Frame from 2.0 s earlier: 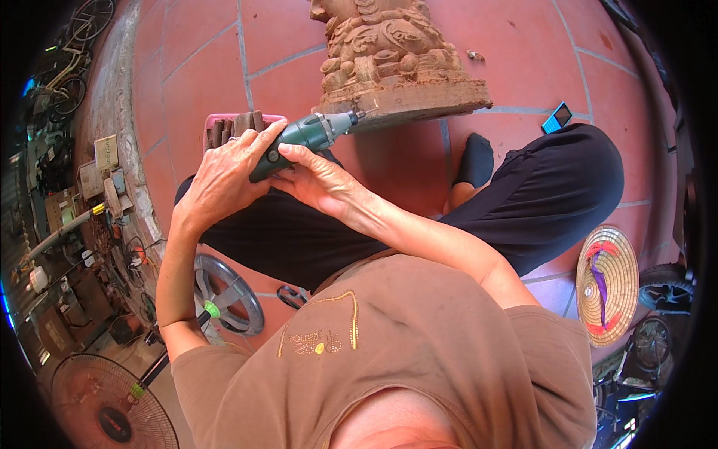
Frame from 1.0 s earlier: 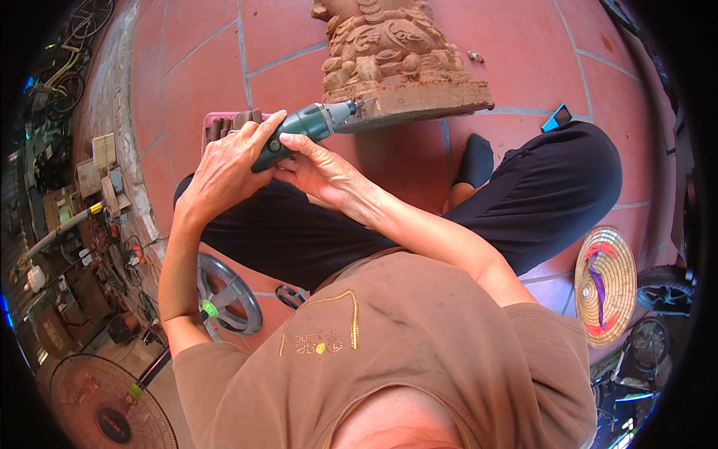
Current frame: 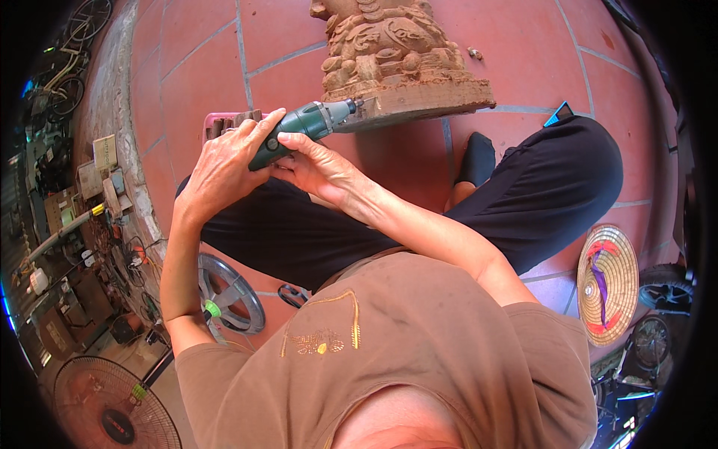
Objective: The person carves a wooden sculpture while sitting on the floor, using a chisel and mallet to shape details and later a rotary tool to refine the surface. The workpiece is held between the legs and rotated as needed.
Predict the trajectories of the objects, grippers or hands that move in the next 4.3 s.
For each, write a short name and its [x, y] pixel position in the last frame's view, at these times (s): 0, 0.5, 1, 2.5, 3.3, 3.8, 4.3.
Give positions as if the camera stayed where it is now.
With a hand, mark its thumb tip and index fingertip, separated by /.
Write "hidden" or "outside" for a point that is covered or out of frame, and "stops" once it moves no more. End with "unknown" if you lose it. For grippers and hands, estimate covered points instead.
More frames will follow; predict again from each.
green rotary tool: [303, 123] [302, 122] [300, 115] [304, 140] [313, 150] [305, 138] [305, 145]
left hand: [264, 167]/[282, 108] [263, 165]/[280, 107] [264, 161]/[278, 103] [263, 187]/[279, 128] [268, 191]/[290, 133] [263, 182]/[281, 123] [266, 187]/[284, 128]
right hand: [282, 138]/[270, 127] [281, 135]/[268, 128] [281, 129]/[269, 122] [283, 160]/[273, 146] [290, 164]/[279, 151] [285, 153]/[272, 141] [284, 161]/[272, 148]

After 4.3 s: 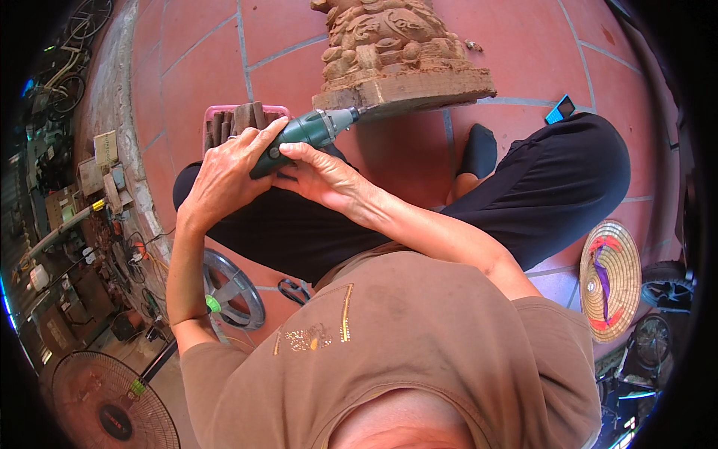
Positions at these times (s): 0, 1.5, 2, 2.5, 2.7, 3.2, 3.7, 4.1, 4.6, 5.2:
green rotary tool: [305, 132] [306, 128] [304, 125] [303, 115] [302, 111] [305, 128] [304, 127] [303, 114] stops
left hand: [265, 176]/[284, 116] [265, 171]/[283, 112] [262, 169]/[283, 110] [265, 158]/[282, 100] [265, 153]/[281, 96] [265, 169]/[285, 112] [265, 168]/[284, 110] [265, 158]/[281, 101] stops
right hand: [284, 148]/[272, 137] [285, 145]/[273, 132] [283, 141]/[270, 131] [281, 131]/[269, 123] [281, 126]/[269, 118] [286, 143]/[274, 133] [284, 142]/[273, 132] [280, 129]/[269, 122] stops

